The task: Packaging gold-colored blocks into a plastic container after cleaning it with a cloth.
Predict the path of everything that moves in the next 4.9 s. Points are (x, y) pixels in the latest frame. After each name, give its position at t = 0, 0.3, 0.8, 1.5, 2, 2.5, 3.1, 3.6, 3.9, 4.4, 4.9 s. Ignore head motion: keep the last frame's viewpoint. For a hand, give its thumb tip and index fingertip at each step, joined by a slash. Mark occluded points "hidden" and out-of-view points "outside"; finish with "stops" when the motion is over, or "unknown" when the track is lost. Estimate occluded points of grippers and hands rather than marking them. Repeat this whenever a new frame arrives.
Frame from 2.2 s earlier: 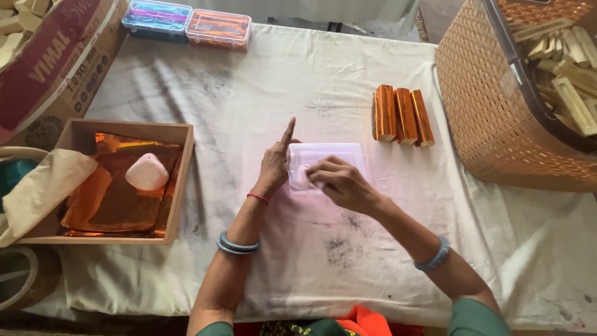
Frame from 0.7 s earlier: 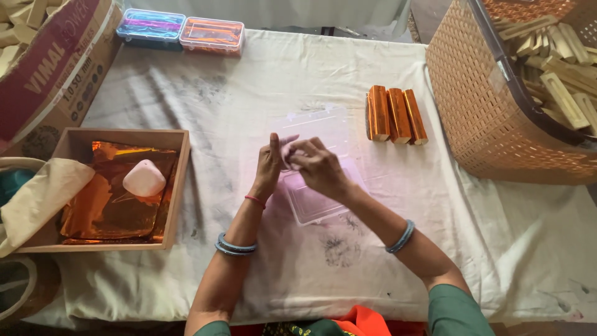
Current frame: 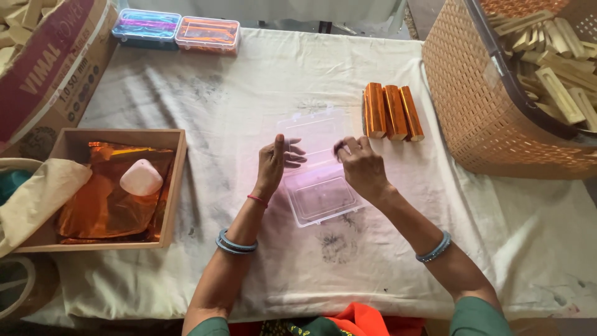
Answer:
clear plastic container with hinged lid: (317, 170) (316, 166) (316, 155) (317, 132) stops
pink cloth: (343, 152) (400, 182) (456, 197) stops
gold foil-wrapped block: (374, 110) (374, 110) (374, 110) (374, 110) (374, 110) (374, 110) (368, 111) (366, 109) (368, 114) (344, 159) (309, 148)
left hand: (279, 136)/(299, 141) (268, 133)/(292, 137) (266, 118)/(290, 126) (297, 145)/(293, 125) (301, 148)/(288, 127) (300, 149)/(288, 128) (300, 149)/(288, 129) (300, 149)/(287, 129) (294, 145)/(288, 129) (283, 137)/(286, 125) (280, 134)/(280, 119)
right hand: (347, 154)/(342, 150) (396, 174)/(392, 171) (359, 169)/(363, 155) (349, 149)/(351, 138) (400, 115)/(401, 114) (385, 117)/(393, 121) (366, 121)/(379, 116) (363, 124)/(375, 114) (371, 125)/(382, 113) (370, 167)/(353, 148) (331, 156)/(322, 141)

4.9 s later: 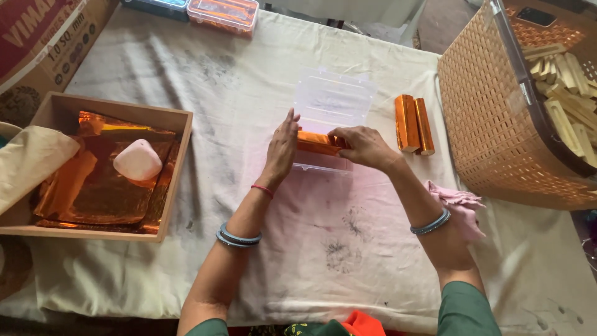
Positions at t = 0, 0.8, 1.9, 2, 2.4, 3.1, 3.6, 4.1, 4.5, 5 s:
gold foil-wrapped block: (320, 143) (330, 139) (327, 137) (328, 139) (329, 138) (328, 135) stops
left hand: (292, 124)/(290, 107) (305, 148)/(304, 124) (298, 146)/(300, 128) (300, 147)/(301, 129) (305, 149)/(299, 134) (297, 144)/(295, 125) (297, 143)/(297, 123) (301, 138)/(302, 124) stops
right hand: (339, 153)/(331, 137) (356, 149)/(358, 133) (318, 149)/(310, 130) (317, 151)/(310, 133) (318, 148)/(310, 133) (358, 148)/(360, 124) (352, 146)/(352, 129) (346, 147)/(349, 129) (353, 140)/(354, 127) (356, 126)/(351, 125)

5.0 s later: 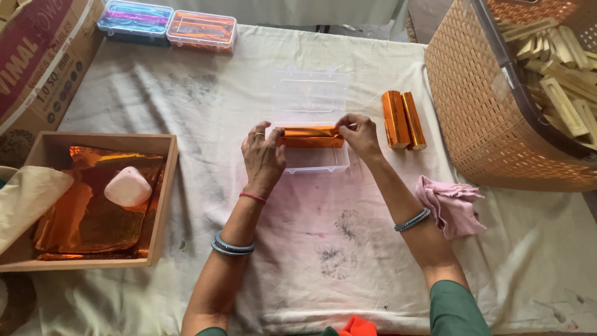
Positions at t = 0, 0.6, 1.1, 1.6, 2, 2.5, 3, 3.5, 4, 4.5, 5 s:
gold foil-wrapped block: (311, 137) (309, 139) (309, 138) (311, 140) (312, 144) (309, 147) (305, 151) (307, 154) (306, 154) (304, 149) (301, 142)
left hand: (283, 146)/(281, 132) (286, 148)/(290, 132) (286, 148)/(289, 133) (287, 150)/(284, 129) (287, 150)/(287, 134) (283, 151)/(287, 142) (291, 164)/(285, 143) (293, 164)/(284, 146) (293, 167)/(283, 150) (296, 158)/(284, 144) (284, 150)/(281, 132)
right hand: (340, 128)/(335, 128) (339, 131)/(339, 130) (336, 133)/(334, 131) (334, 152)/(337, 136) (335, 156)/(340, 141) (324, 151)/(323, 140) (323, 158)/(325, 148) (322, 163)/(321, 147) (326, 168)/(315, 147) (320, 158)/(317, 142) (318, 153)/(313, 136)

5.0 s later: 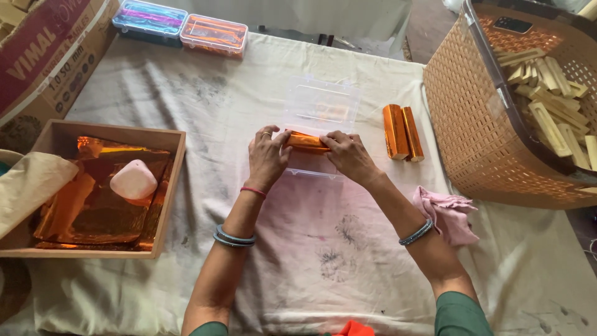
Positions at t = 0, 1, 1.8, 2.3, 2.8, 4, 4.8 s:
gold foil-wrapped block: (309, 143) (309, 146) (323, 153) (308, 147) (311, 147) (315, 143) (316, 141)
left hand: (291, 150)/(289, 132) (286, 153)/(289, 139) (284, 160)/(289, 133) (288, 157)/(290, 133) (285, 153)/(287, 133) (286, 150)/(289, 132) (287, 147)/(289, 130)
right hand: (324, 155)/(321, 138) (325, 156)/(326, 143) (334, 161)/(321, 150) (323, 153)/(318, 137) (336, 157)/(334, 142) (340, 149)/(341, 140) (399, 130)/(406, 132)

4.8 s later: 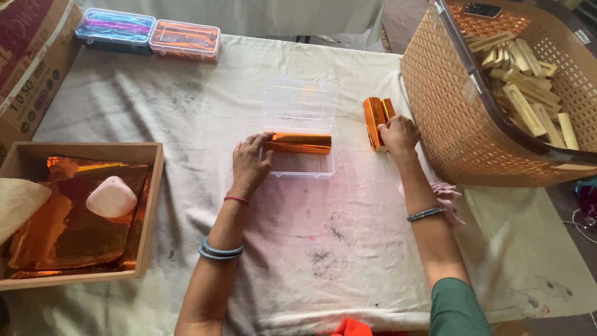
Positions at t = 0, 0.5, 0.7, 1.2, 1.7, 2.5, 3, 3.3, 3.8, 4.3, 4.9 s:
gold foil-wrapped block: (375, 122) (365, 121) (364, 121) (360, 140) (297, 160) (290, 155) (291, 155) (295, 155) (296, 152) (295, 153) (300, 151)
left hand: (270, 151)/(271, 133) (270, 152)/(270, 134) (270, 152)/(270, 134) (268, 151)/(269, 133) (263, 146)/(269, 131) (285, 163)/(271, 132) (279, 162)/(271, 132) (278, 161)/(272, 132) (278, 161)/(271, 133) (272, 151)/(271, 132) (275, 156)/(277, 142)
right hand: (380, 126)/(387, 127) (362, 130)/(372, 123) (361, 133)/(373, 121) (375, 146)/(363, 135) (314, 166)/(300, 151) (313, 160)/(301, 144) (308, 167)/(300, 146) (318, 168)/(317, 144) (323, 160)/(324, 140) (313, 164)/(302, 145) (354, 134)/(355, 124)

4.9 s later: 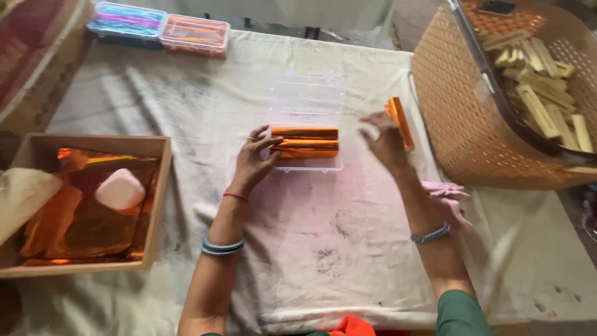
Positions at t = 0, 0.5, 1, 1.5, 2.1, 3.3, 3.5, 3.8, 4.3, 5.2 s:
gold foil-wrapped block: (400, 122) (398, 123) (389, 123) (327, 152) (300, 161) (302, 163) (299, 163) (297, 163) (302, 164) (306, 165)
right hand: (360, 132)/(361, 122) (406, 123)/(411, 129) (385, 129)/(398, 124) (343, 161)/(337, 143) (316, 169)/(307, 153) (316, 167)/(308, 156) (314, 167)/(304, 154) (316, 172)/(308, 153) (334, 166)/(333, 158) (329, 153)/(332, 138)

